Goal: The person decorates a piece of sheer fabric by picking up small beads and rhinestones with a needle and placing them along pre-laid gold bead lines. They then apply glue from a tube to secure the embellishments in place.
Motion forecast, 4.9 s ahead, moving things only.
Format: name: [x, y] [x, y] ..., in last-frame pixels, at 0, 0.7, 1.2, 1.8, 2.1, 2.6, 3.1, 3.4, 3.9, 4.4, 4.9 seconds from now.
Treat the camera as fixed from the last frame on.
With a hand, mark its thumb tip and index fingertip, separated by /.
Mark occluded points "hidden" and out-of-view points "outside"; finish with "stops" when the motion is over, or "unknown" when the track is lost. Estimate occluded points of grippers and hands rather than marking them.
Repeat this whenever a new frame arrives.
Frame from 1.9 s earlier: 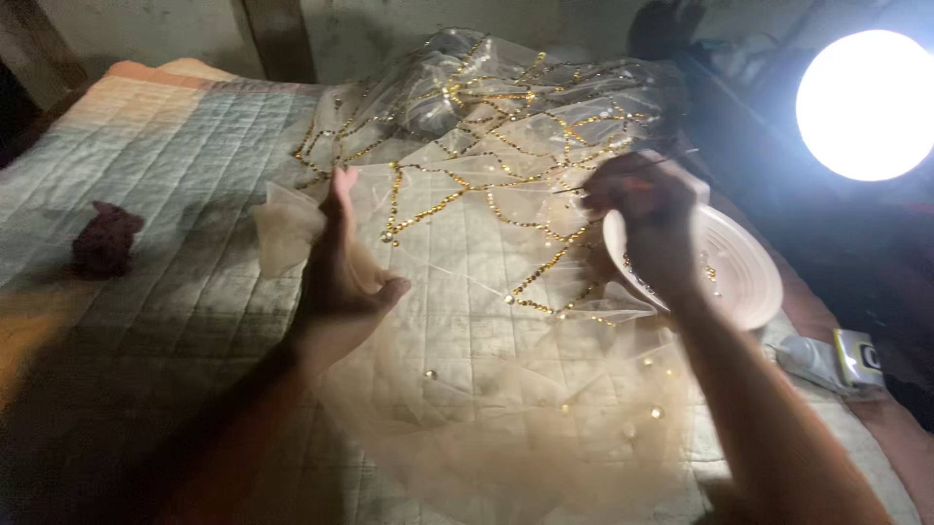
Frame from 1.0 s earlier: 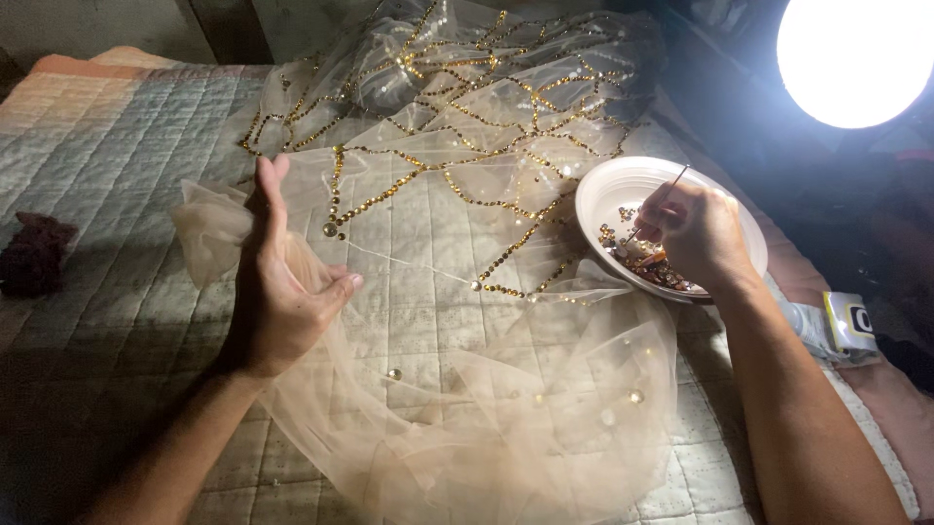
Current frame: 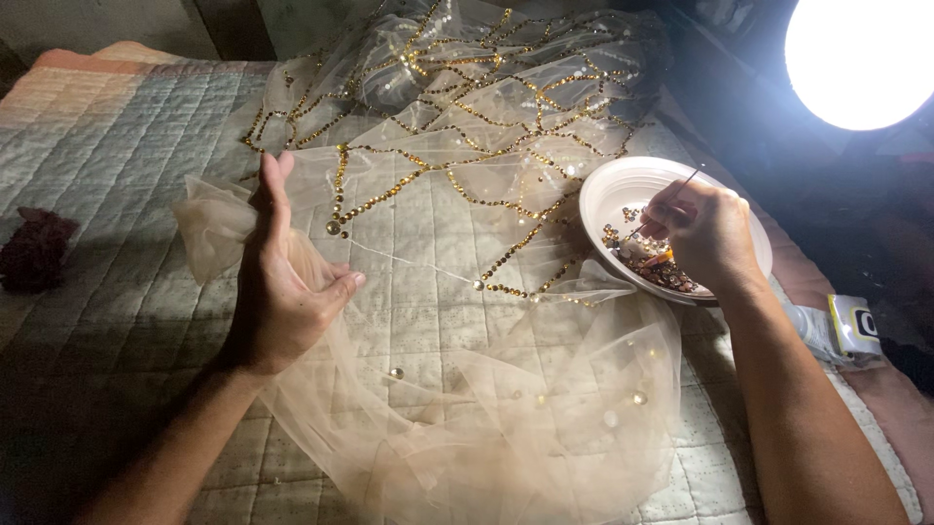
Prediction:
thin needle-like picker stick: [667, 201] [553, 190] [402, 231] [557, 163] [677, 190] [654, 206] [513, 201] [409, 235] [421, 220] [677, 190] [673, 201]
right hand: [654, 208]/[649, 210] [521, 200]/[504, 208] [391, 233]/[377, 234] [545, 166]/[522, 183] [661, 182]/[653, 190] [651, 204]/[643, 210] [516, 202]/[496, 212] [407, 231]/[392, 228] [417, 223]/[402, 225] [667, 178]/[658, 188] [671, 202]/[661, 207]

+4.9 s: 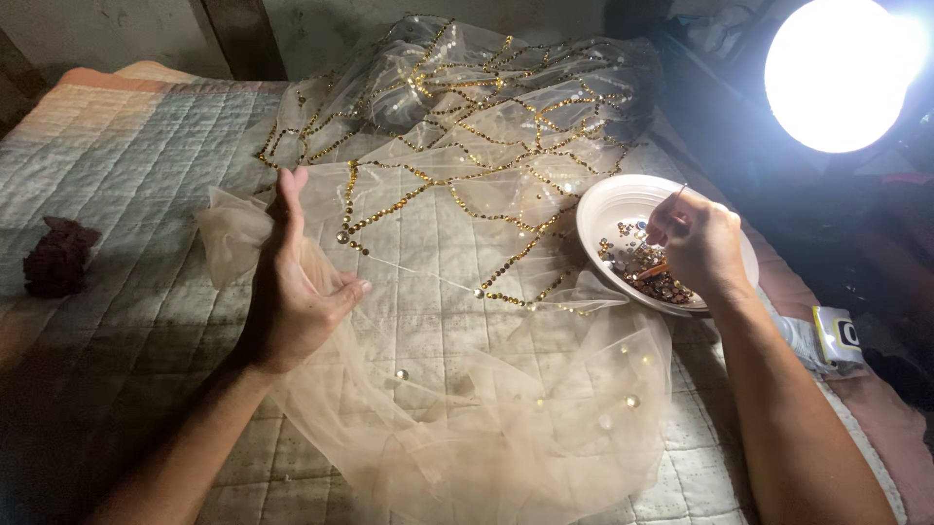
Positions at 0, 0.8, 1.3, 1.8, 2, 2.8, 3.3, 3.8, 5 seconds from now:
thin needle-like picker stick: [664, 214] [438, 212] [412, 219] [412, 217] [412, 217] [395, 230] [411, 219] [409, 215] [663, 181]
right hand: [663, 216]/[653, 220] [441, 209]/[428, 216] [411, 215]/[401, 225] [413, 211]/[400, 223] [414, 211]/[404, 223] [391, 228]/[383, 239] [408, 210]/[398, 224] [408, 206]/[401, 219] [652, 170]/[638, 180]

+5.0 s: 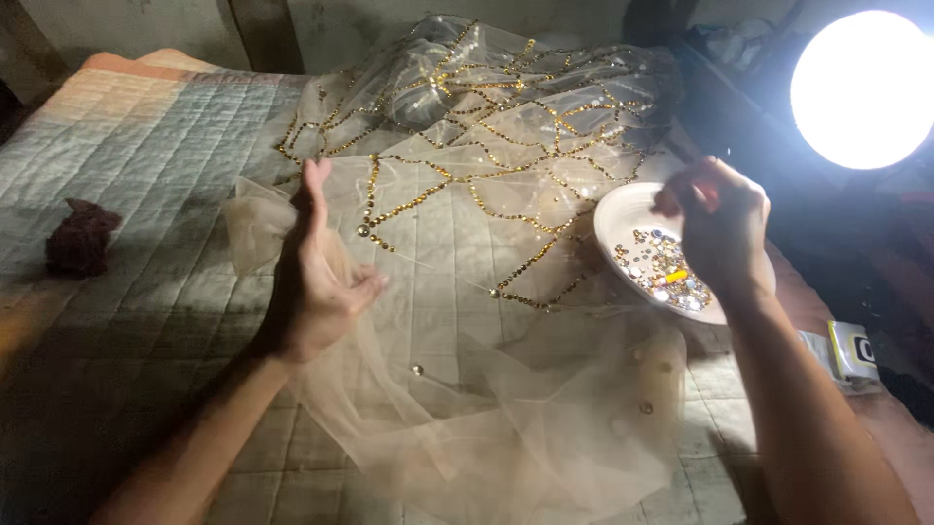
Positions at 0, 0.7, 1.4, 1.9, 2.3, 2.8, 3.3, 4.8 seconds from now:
thin needle-like picker stick: [692, 190] [691, 229] [450, 218] [435, 223] [629, 193] [667, 234] [682, 221] [693, 222]
right hand: [681, 179]/[666, 188] [691, 217]/[680, 224] [449, 216]/[435, 219] [433, 219]/[421, 228] [608, 185]/[602, 184] [669, 229]/[661, 232] [664, 215]/[655, 218] [683, 209]/[676, 218]

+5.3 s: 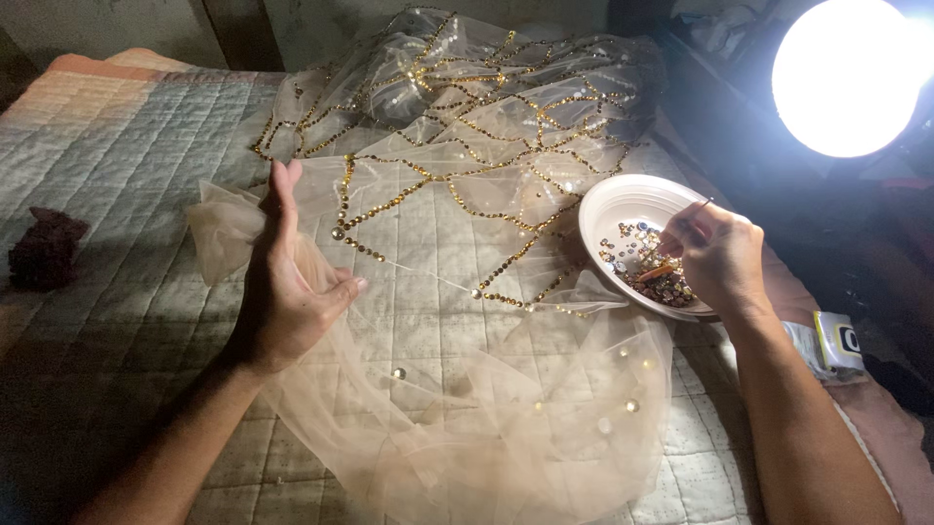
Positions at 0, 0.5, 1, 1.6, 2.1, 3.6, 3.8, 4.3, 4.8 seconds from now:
thin needle-like picker stick: [680, 230] [684, 227] [692, 219] [667, 231] [678, 229] [478, 234] [474, 243] stops
right hand: [676, 217]/[669, 222] [678, 213]/[671, 223] [681, 212]/[674, 220] [668, 219]/[660, 225] [670, 215]/[665, 219] [480, 228]/[469, 238] [474, 244]/[464, 251] stops

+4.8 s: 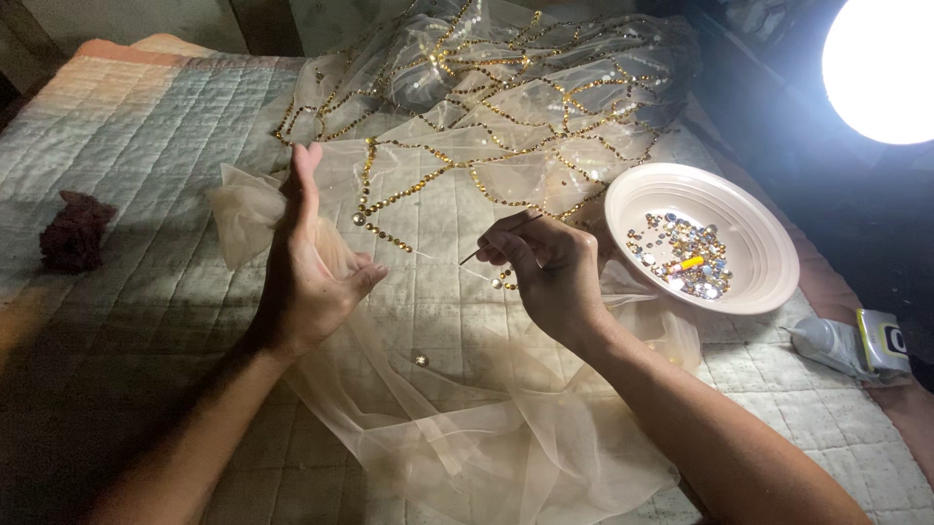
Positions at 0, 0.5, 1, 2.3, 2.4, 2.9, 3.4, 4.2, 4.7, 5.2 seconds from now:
thin needle-like picker stick: [499, 239] [649, 156] [704, 180] [459, 237] [459, 238] [602, 172] [671, 203] [467, 237] [466, 238] [605, 193]
right hand: [498, 235]/[485, 240] [631, 198]/[625, 203] [691, 177]/[684, 187] [462, 235]/[447, 234] [460, 236]/[445, 234] [607, 172]/[584, 181] [672, 193]/[664, 202] [472, 236]/[457, 233] [470, 238]/[455, 239] [626, 183]/[606, 186]

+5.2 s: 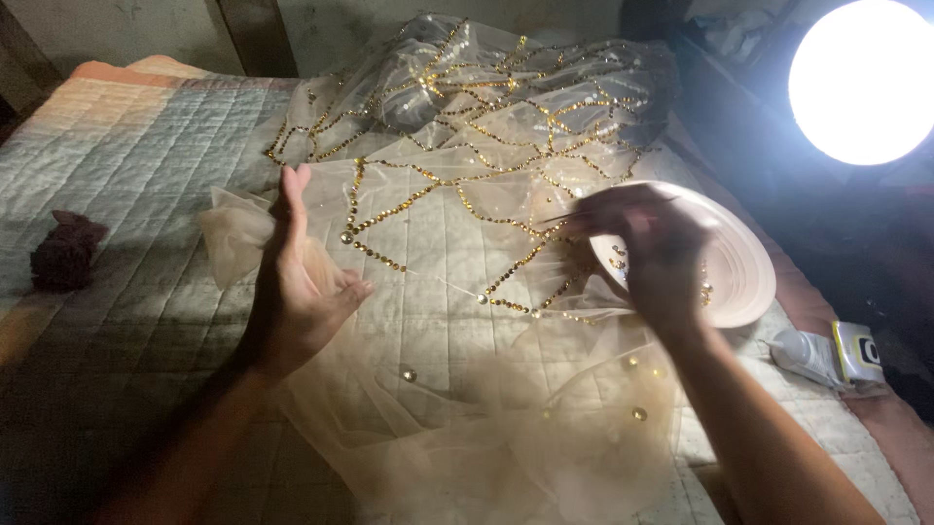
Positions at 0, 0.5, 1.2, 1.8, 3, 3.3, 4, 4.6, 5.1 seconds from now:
sheer beige fabric with gold rhinestone lines: [447, 254] [451, 254] [453, 256] [450, 254] [449, 252] [451, 253] [450, 255] [455, 268] [467, 279]
thin needle-like picker stick: [591, 211] [454, 257] [482, 236] [669, 227] [459, 256] [450, 255] [481, 210] [374, 429] [377, 397]
left hand: [368, 277]/[282, 165] [380, 277]/[283, 165] [367, 279]/[289, 160] [368, 278]/[289, 159] [378, 275]/[285, 162] [376, 274]/[285, 163] [372, 287]/[280, 164] [366, 282]/[300, 185] [188, 356]/[206, 297]
right hand: [611, 202]/[591, 204] [464, 255]/[446, 254] [489, 235]/[475, 236] [669, 213]/[662, 222] [465, 255]/[451, 254] [454, 252]/[441, 257] [492, 186]/[486, 207] [397, 436]/[374, 411] [388, 434]/[338, 396]

